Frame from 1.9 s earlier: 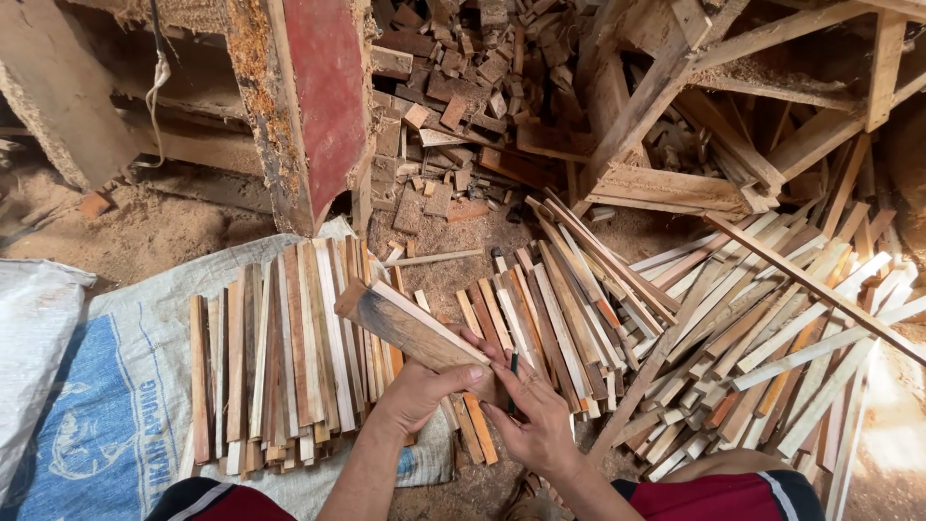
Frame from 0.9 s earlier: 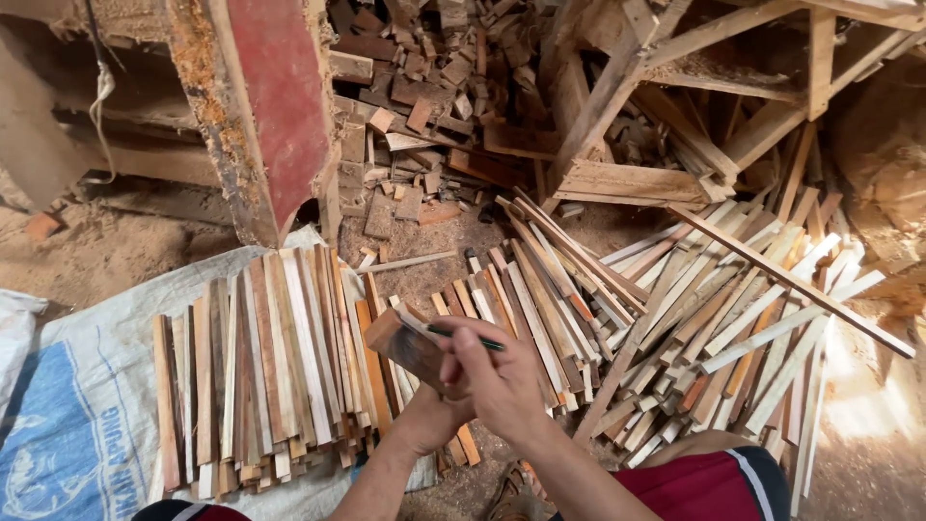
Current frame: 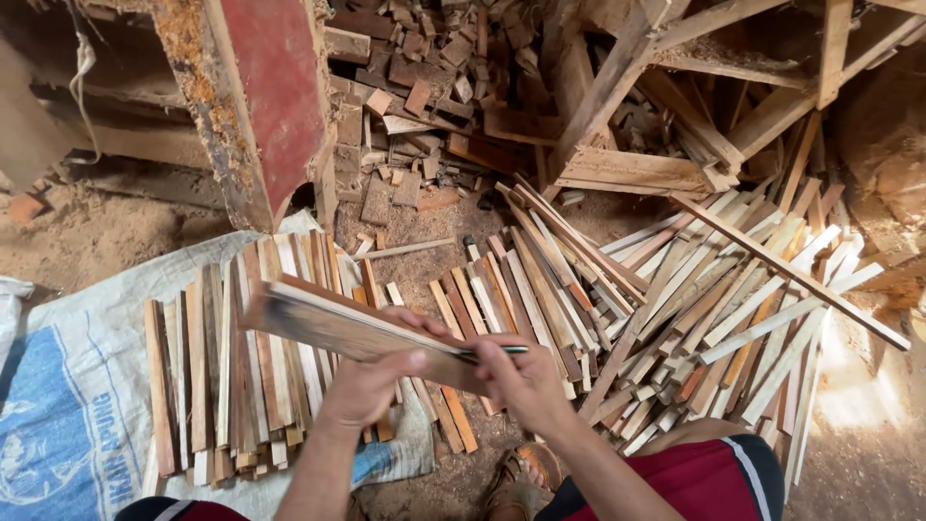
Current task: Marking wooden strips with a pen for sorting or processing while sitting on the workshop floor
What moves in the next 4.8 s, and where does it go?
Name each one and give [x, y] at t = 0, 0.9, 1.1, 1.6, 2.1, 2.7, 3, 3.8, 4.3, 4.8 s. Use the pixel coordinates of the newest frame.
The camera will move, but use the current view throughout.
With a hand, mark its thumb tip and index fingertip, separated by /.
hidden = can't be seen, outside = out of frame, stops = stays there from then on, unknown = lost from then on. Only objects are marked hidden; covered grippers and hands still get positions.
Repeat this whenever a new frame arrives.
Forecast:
wide wooden template board with end stop: [365, 339] [469, 278] [469, 279] [385, 342] [385, 345] [395, 355] [382, 348] [360, 348] [366, 344] [587, 251]
dark green pen: [495, 350] hidden hidden [499, 353] [500, 358] [465, 352] [469, 359] [485, 365] [508, 347] [592, 315]
orange-brown wooden strip: [372, 318] [401, 324] [405, 318] [391, 319] [387, 323] [400, 327] [389, 324] [370, 328] [372, 324] [392, 334]
left hand: [427, 361]/[418, 326] [435, 353]/[428, 342] [435, 347]/[437, 334] [453, 377]/[447, 340] [448, 375]/[438, 342] [486, 395]/[484, 370] [463, 390]/[467, 375] [443, 380]/[434, 353] [428, 367]/[423, 346] [411, 347]/[407, 330]
right hand: [483, 353]/[466, 352] [486, 379]/[511, 339] [486, 381]/[515, 339] [477, 399]/[481, 358] [481, 404]/[482, 361] [449, 345]/[418, 336] [450, 352]/[431, 369] [472, 359]/[472, 390] [481, 397]/[490, 330] [541, 321]/[585, 288]

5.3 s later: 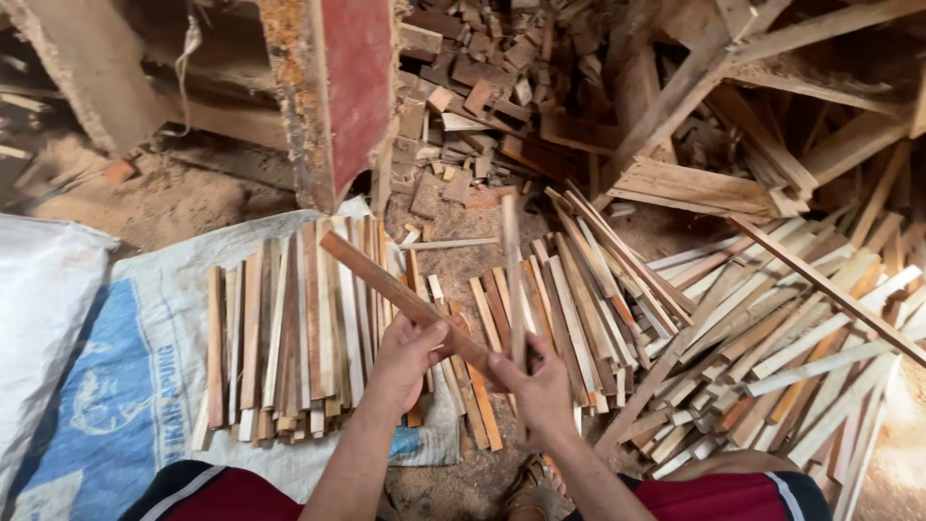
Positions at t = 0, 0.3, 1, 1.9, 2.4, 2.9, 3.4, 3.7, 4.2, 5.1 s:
wide wooden template board with end stop: [515, 304] [388, 315] [462, 311] [501, 360] [507, 340] [469, 301] [528, 277] [495, 282] [463, 302] [450, 334]
dark green pen: [579, 334] [547, 340] [484, 352] [569, 328] [537, 337] [539, 359] [544, 356] [546, 355] [551, 353] [560, 359]
orange-brown wooden strip: [411, 304] [331, 310] [308, 326] stops
pale pinkish-tan wooden strip: hidden hidden hidden hidden [467, 280] [420, 299] [382, 276] [435, 300] [433, 303] [459, 316]
left hand: [443, 330]/[436, 310] [345, 331]/[325, 316] [424, 323]/[412, 303] [499, 348]/[509, 329] [509, 328]/[509, 331] [474, 321]/[476, 307] [442, 301]/[446, 290] [489, 336]/[490, 318] [491, 345]/[493, 320] [499, 363]/[503, 331]
right hand: [495, 362]/[502, 347] [387, 389]/[409, 350] [452, 359]/[473, 330] [566, 357]/[557, 339] [519, 352]/[522, 321] [492, 390]/[546, 330] [537, 352]/[558, 331] [517, 367]/[536, 338] [516, 377]/[535, 340] [546, 362]/[556, 323]

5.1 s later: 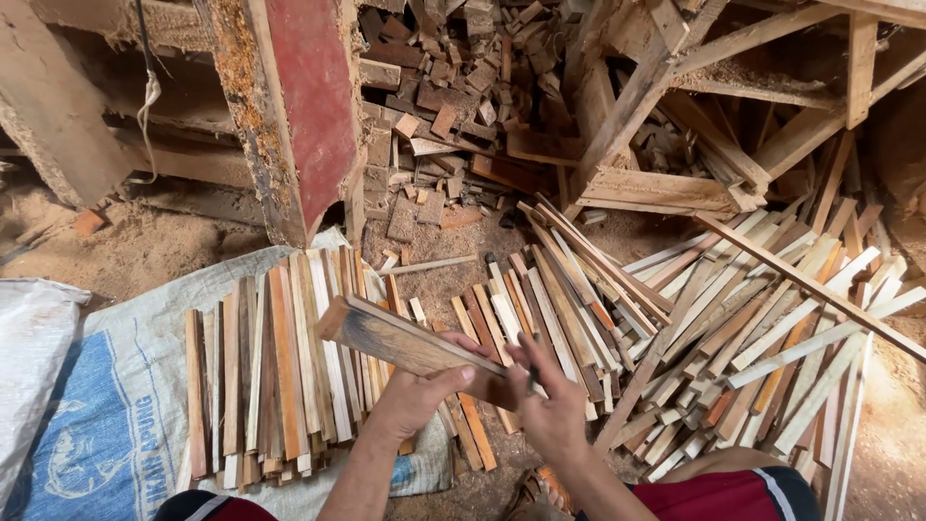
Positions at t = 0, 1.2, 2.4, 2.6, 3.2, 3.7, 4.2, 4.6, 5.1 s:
wide wooden template board with end stop: [420, 353] [367, 345] [384, 320] [397, 330] [253, 364] [328, 343] [452, 354] [454, 355] [492, 363]
dark green pen: [531, 369] [540, 352] [459, 389] [427, 386] [347, 378] [397, 371] [553, 352] [541, 352] [543, 345]
pale pinkish-tan wooden strip: [427, 334] [374, 325] [386, 302] [404, 302] [318, 354] [312, 360] [306, 366] stops
broad cream wooden strip: hidden hidden [512, 332] [512, 332] [512, 332] [512, 332] [512, 332] [523, 325] [472, 339]
left hand: [469, 378]/[472, 346] [419, 361]/[419, 330] [427, 348]/[418, 326] [415, 348]/[416, 321] [249, 352]/[247, 342] [319, 336]/[319, 329] [443, 349]/[441, 333] [453, 351]/[431, 314] [474, 343]/[490, 336]
right hand: [517, 373]/[525, 334] [531, 352]/[514, 351] [433, 394]/[439, 355] [446, 369]/[433, 362] [326, 384]/[332, 377] [373, 366]/[372, 364] [537, 378]/[541, 358] [540, 363]/[540, 339] [520, 342]/[513, 329]

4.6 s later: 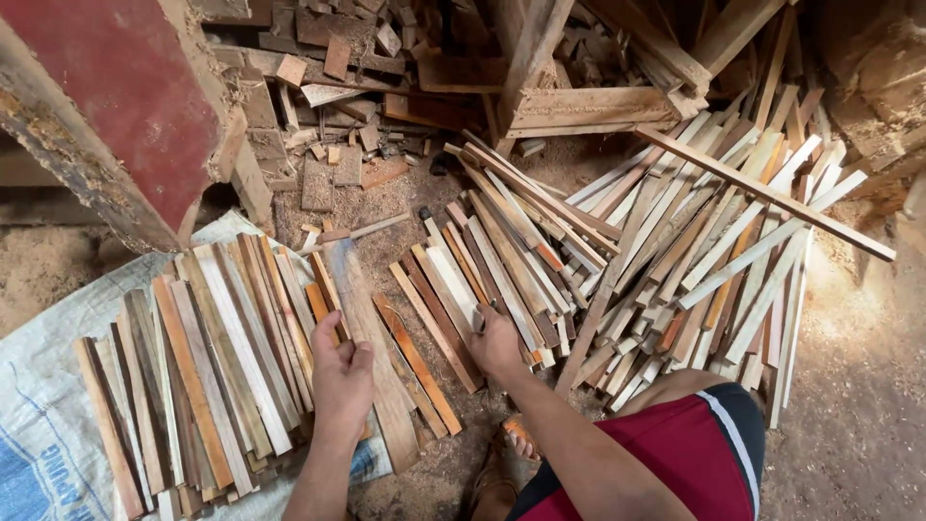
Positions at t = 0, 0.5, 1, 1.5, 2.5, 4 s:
wide wooden template board with end stop: [370, 355] [408, 362] [385, 324] [435, 280] [324, 359] [315, 363]
dark green pen: [482, 321] [462, 332] hidden hidden [443, 352] [418, 359]
broad cream wooden strip: [459, 295] [386, 336] [362, 343] [340, 336] [329, 332] [323, 334]
left hand: [368, 352]/[339, 313] [385, 344]/[406, 329] [370, 369]/[390, 342] [359, 354]/[358, 315] [391, 385]/[383, 336] [398, 388]/[402, 368]
right hand: [482, 333]/[478, 307] [435, 335]/[429, 318] [418, 374]/[419, 369] [444, 347]/[471, 308] [420, 396]/[419, 359] [399, 361]/[370, 355]

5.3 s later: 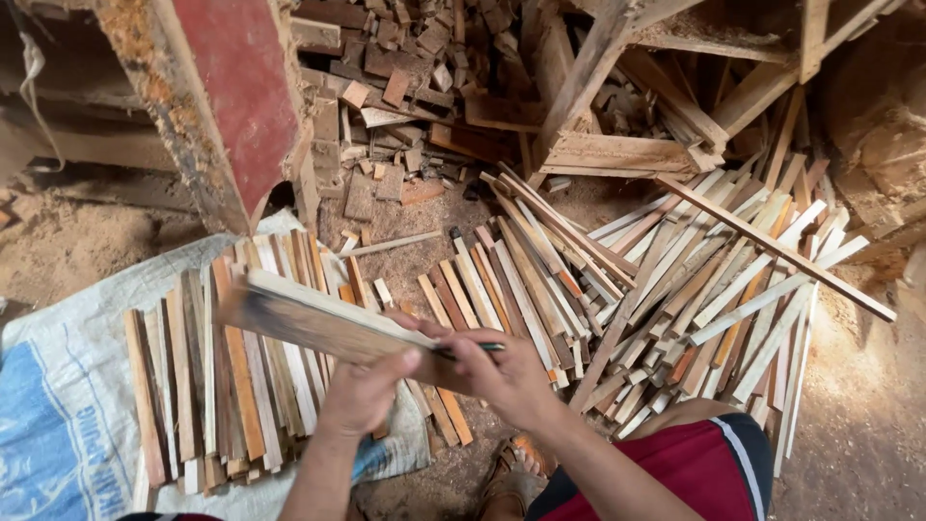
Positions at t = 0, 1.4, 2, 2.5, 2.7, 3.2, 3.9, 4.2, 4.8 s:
wide wooden template board with end stop: [344, 334] [183, 373] [325, 345] [439, 347] [443, 349] [426, 344] [405, 315] [469, 271] [395, 298]
dark green pen: [472, 347] [308, 369] [425, 345] [468, 334] [485, 330] [528, 319] hidden hidden [494, 331]
broad cream wooden strip: [352, 311] [268, 339] [288, 350] stops
whitish wooden strip: hidden hidden hidden [527, 303] [529, 301] [473, 268] [365, 306] [339, 296] [364, 310]
left hand: [420, 359]/[418, 326] [163, 328]/[169, 340] [306, 311]/[315, 316] [433, 329]/[417, 313] [433, 330]/[382, 288] [424, 319]/[429, 308] [390, 314]/[402, 306] [374, 313]/[378, 297] [425, 350]/[420, 312]
right hand: [456, 348]/[439, 347] [275, 382]/[287, 383] [407, 345]/[406, 341] [564, 346]/[559, 329] [555, 346]/[556, 338] [508, 325]/[503, 322] [458, 411]/[472, 330] [491, 351]/[506, 322] [459, 372]/[478, 326]

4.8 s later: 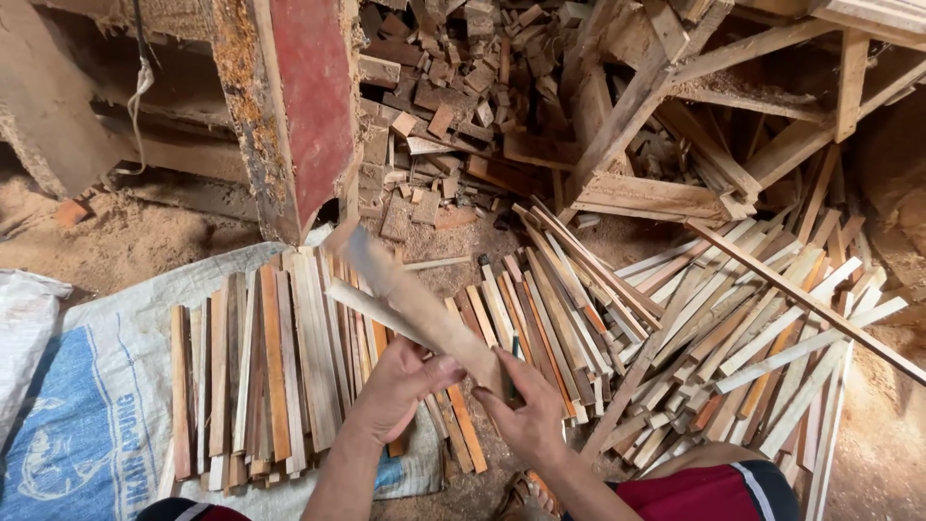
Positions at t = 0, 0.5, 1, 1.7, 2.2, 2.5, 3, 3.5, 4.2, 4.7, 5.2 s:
wide wooden template board with end stop: [422, 313] [405, 348] [399, 354] [408, 365] [388, 362] [366, 354] [382, 357] [386, 369] [254, 383] [253, 371] [471, 313]
dark green pen: [515, 355] [513, 368] [517, 373] [488, 354] [487, 366] [484, 361] [490, 355] [512, 368] [359, 385] [335, 361] hidden
whitish wooden strip: [394, 321] [407, 326] [408, 332] [415, 338] [394, 335] [373, 329] [393, 337] [390, 342] [307, 340] [308, 323] [341, 326]
left hand: [450, 366]/[445, 328] [442, 361]/[441, 329] [446, 373]/[449, 337] [468, 387]/[474, 357] [452, 386]/[456, 351] [426, 373]/[432, 340] [448, 386]/[448, 343] [424, 381]/[427, 332] [253, 353]/[242, 349] [248, 334]/[254, 337] [412, 336]/[389, 320]
right hand: [478, 392]/[500, 348] [479, 406]/[491, 368] [484, 410]/[491, 374] [486, 354]/[462, 335] [470, 361]/[453, 366] [470, 357]/[453, 365] [472, 351]/[449, 354] [492, 359]/[474, 372] [331, 379]/[326, 399] [307, 357]/[329, 379] [498, 365]/[508, 346]

